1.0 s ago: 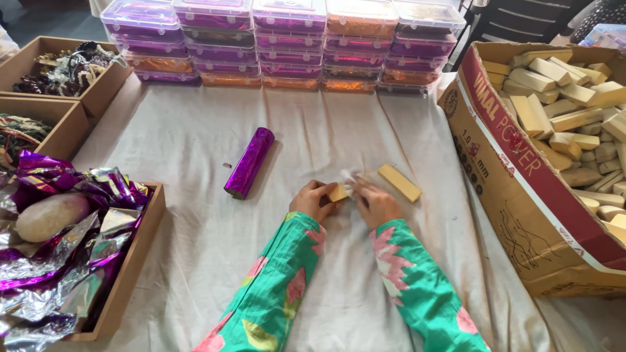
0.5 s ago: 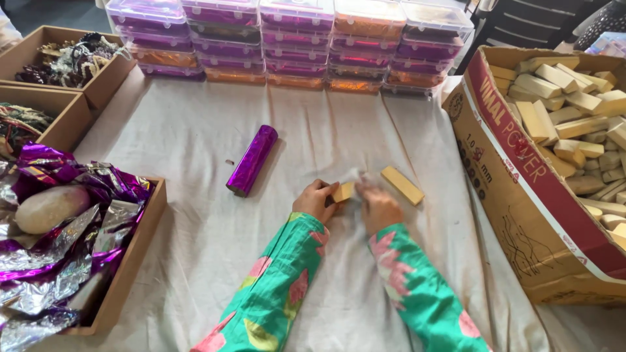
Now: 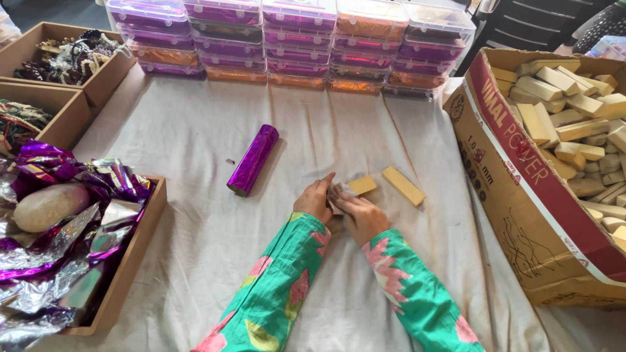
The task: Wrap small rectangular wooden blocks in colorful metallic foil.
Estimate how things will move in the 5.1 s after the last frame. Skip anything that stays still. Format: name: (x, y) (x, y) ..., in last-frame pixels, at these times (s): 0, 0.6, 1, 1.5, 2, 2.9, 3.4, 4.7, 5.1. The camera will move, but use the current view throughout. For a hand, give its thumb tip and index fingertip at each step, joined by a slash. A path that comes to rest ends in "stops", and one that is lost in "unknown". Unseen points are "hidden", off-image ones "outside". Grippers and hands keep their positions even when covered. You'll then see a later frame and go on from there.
rectangular wooden block: (356, 188) (352, 189) (352, 189) (348, 195) (370, 190) (356, 186) (354, 200) (360, 194) (354, 199)
small white cloth: (339, 195) (364, 181) (365, 180) (359, 199) (387, 169) (374, 188) (368, 187) (340, 201) (364, 192)
left hand: (332, 204)/(333, 173) (339, 206)/(332, 167) (338, 204)/(329, 167) (346, 185)/(342, 183) (351, 191)/(350, 187) (368, 205)/(347, 166) (355, 211)/(346, 191) (340, 212)/(337, 174) (342, 214)/(336, 174)
right hand: (347, 212)/(336, 199) (374, 197)/(361, 177) (374, 197)/(358, 177) (348, 208)/(352, 184) (393, 180)/(394, 173) (369, 189)/(366, 188) (372, 191)/(370, 184) (352, 211)/(344, 205) (372, 203)/(361, 192)

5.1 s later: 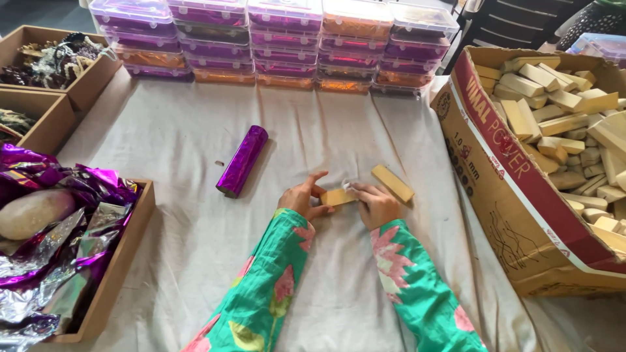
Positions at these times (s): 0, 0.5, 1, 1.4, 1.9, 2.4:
rectangular wooden block: (342, 197) (345, 197) (329, 197) (341, 198) (345, 185) (345, 187)
rectangular wooden block: (392, 184) (390, 184) (342, 194) stops
small white cloth: (352, 190) (390, 187) (429, 184) stops
left hand: (331, 212)/(324, 173) (330, 209)/(326, 174) (326, 206)/(327, 173) (335, 203)/(330, 179) (331, 197)/(324, 180) (329, 203)/(326, 178)
right hand: (361, 200)/(349, 190) (386, 180)/(401, 161) (354, 190)/(354, 181) (355, 190)/(356, 178) (356, 196)/(357, 179) (360, 203)/(360, 180)

